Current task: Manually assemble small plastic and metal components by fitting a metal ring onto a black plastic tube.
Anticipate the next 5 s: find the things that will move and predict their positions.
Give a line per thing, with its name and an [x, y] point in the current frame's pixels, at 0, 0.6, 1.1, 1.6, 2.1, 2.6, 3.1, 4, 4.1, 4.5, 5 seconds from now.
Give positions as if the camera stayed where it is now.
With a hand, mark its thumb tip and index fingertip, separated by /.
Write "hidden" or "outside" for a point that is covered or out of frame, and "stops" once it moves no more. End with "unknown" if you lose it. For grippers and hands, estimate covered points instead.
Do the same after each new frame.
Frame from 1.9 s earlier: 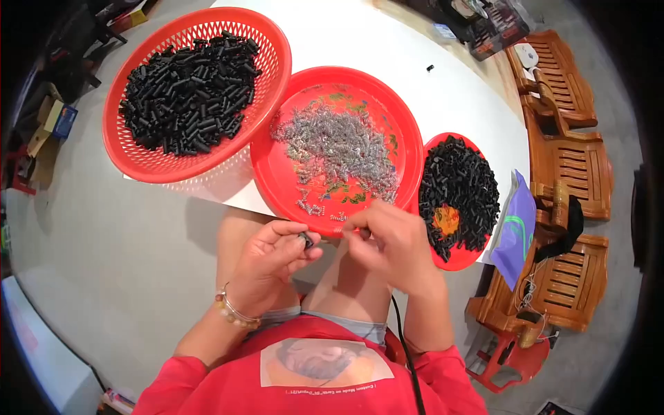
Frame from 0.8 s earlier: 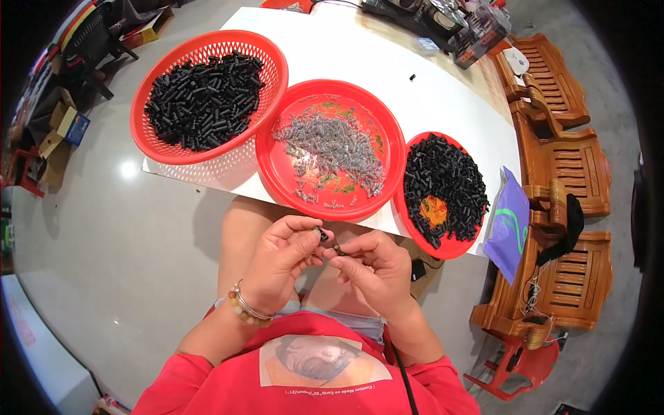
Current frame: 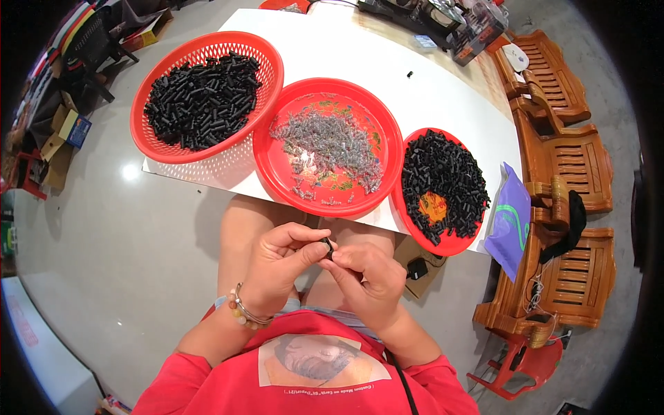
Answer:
black plastic tube: [327, 245] [325, 260] [328, 259] [327, 261] hidden hidden hidden hidden hidden hidden hidden
small black plastic plunger: [330, 255] [325, 274] [326, 271] [325, 270] hidden hidden hidden hidden hidden hidden hidden
black plastic tube: hidden hidden hidden hidden hidden hidden [424, 221] [293, 216] [294, 214] [308, 218] [315, 232]
left hand: [319, 248]/[327, 231] [318, 257]/[325, 221] [327, 308]/[339, 233] [325, 295]/[339, 237] [286, 217]/[292, 188] [190, 108]/[193, 86] [308, 225]/[315, 212] [283, 214]/[292, 205] [282, 213]/[292, 204] [295, 216]/[304, 206] [305, 227]/[315, 218]
right hand: [323, 263]/[337, 258] [319, 283]/[329, 238] [324, 276]/[330, 252] [325, 272]/[331, 250] [340, 250]/[351, 217] [432, 219]/[431, 211] [428, 228]/[431, 222] [322, 194]/[325, 193] [323, 195]/[326, 194] [324, 223]/[329, 217] [333, 239]/[344, 234]

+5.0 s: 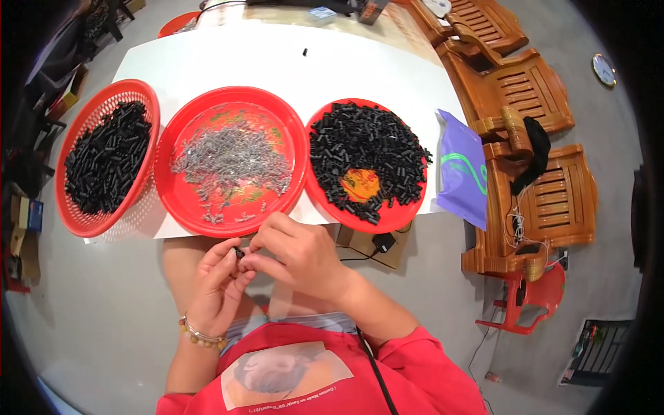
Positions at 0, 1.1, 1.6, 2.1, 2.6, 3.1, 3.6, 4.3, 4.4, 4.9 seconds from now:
black plastic tube: [239, 253] [244, 255] [244, 257] [247, 258] [250, 259] [261, 268] [263, 287] [284, 306] [280, 303] [277, 298]
small black plastic plunger: hidden hidden hidden hidden hidden [280, 279] [271, 295] [290, 310] [288, 310] [285, 307]
right hand: [252, 258]/[261, 249] [366, 187]/[368, 185] [384, 182]/[374, 174] [360, 176]/[360, 171] [360, 208]/[364, 208] [277, 289]/[289, 281] [275, 302]/[281, 297] [293, 312]/[298, 310] [290, 314]/[296, 309] [286, 310]/[289, 304]

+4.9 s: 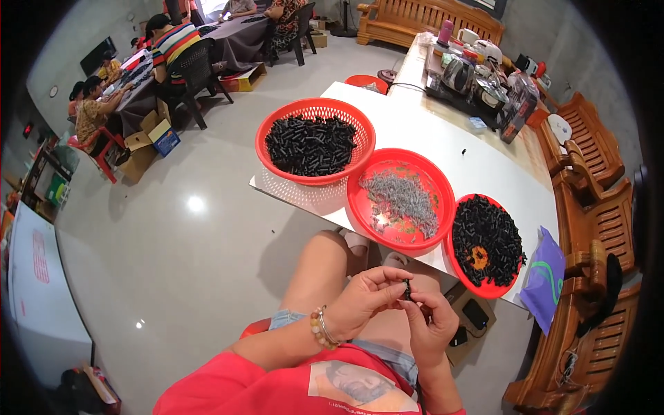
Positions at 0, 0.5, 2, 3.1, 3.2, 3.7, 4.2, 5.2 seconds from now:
small black plastic plunger: [408, 297] [399, 290] [390, 297] hidden hidden hidden hidden hidden
left hand: [398, 288]/[409, 277] [391, 275]/[402, 264] [382, 322]/[408, 273] [316, 172]/[319, 156] [297, 147]/[303, 134] [294, 136]/[296, 126] [327, 197]/[335, 189] [386, 257]/[394, 255]
right hand: [406, 300]/[413, 294] [398, 305]/[414, 286] [380, 297]/[398, 288] [467, 266]/[468, 261] [482, 264]/[482, 261] [473, 266]/[475, 265] [484, 262]/[482, 258] [401, 267]/[403, 258]

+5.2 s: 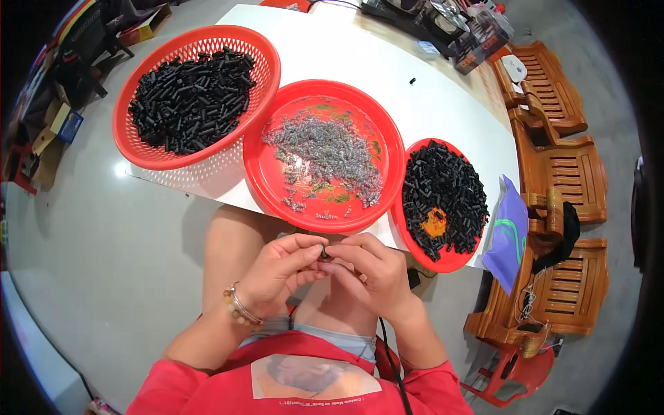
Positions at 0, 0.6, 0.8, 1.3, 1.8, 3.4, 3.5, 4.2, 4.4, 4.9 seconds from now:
black plastic tube: [324, 252] [300, 249] [299, 246] [301, 246] [309, 227] [316, 215] [316, 216] [322, 231] [326, 237] [329, 244]
small black plastic plunger: hidden hidden [335, 199] hidden hidden [357, 220] [358, 221] [363, 231] [348, 245] [339, 250]
left hand: [312, 248]/[324, 241] [291, 241]/[303, 238] [289, 237]/[299, 233] [291, 238]/[301, 234] [295, 222]/[309, 217] [296, 214]/[313, 206] [296, 215]/[313, 207] [305, 229]/[320, 221] [308, 235]/[323, 226] [313, 242]/[327, 230]
right hand: [336, 263]/[337, 251] [339, 199]/[327, 189] [343, 195]/[344, 189] [334, 200]/[334, 194] [343, 190]/[342, 191] [362, 221]/[353, 198] [361, 222]/[353, 202] [358, 239]/[365, 224] [345, 251]/[353, 234] [338, 255]/[348, 243]

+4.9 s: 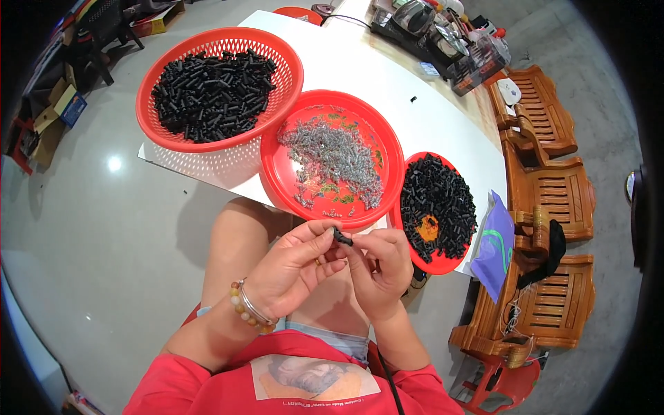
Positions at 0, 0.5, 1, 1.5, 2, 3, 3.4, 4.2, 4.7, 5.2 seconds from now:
black plastic tube: [338, 236] [332, 234] [332, 234] [329, 235] [328, 236] [323, 250] [327, 261] [322, 270] [308, 235] hidden
small black plastic plunger: [348, 242] [340, 242] [337, 245] [332, 245] [329, 248] [319, 262] [321, 269] [316, 273] [306, 245] hidden
left hand: [324, 232]/[337, 223] [319, 230]/[331, 219] [322, 234]/[332, 221] [320, 232]/[327, 218] [317, 234]/[328, 222] [319, 247]/[328, 213] [321, 263]/[336, 237] [314, 284]/[328, 244] [299, 248]/[315, 220] [195, 95]/[200, 70]
right hand: [345, 247]/[356, 234] [341, 249]/[350, 240] [342, 251]/[348, 247] [341, 251]/[343, 244] [339, 255]/[341, 250] [316, 268]/[329, 232] [315, 272]/[333, 259] [317, 277]/[333, 270] [316, 269]/[334, 243] [433, 226]/[434, 223]

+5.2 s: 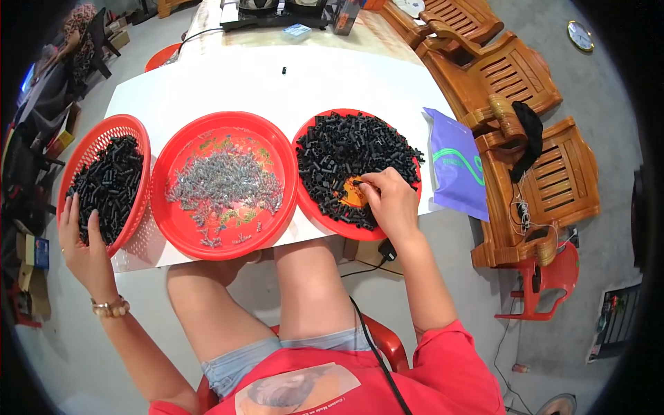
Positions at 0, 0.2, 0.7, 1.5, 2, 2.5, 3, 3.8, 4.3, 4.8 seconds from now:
black plastic tube: hidden hidden [263, 272] [247, 275] [246, 281] [245, 286] [223, 264] [229, 272] [237, 270] hidden
left hand: [86, 215]/[77, 195] [109, 243]/[105, 228] [256, 275]/[262, 267] [245, 280]/[254, 270] [244, 285]/[252, 275] [243, 287]/[251, 278] [216, 268]/[223, 249] [223, 275]/[224, 259] [229, 272]/[233, 256] unknown
right hand: [364, 185]/[365, 180] [360, 184]/[361, 181] [267, 277]/[263, 265] [273, 197]/[261, 191] [274, 201]/[266, 198] [270, 199]/[264, 195] [265, 202]/[260, 198] [247, 275]/[234, 242] [255, 271]/[252, 219] [384, 192]/[382, 189]

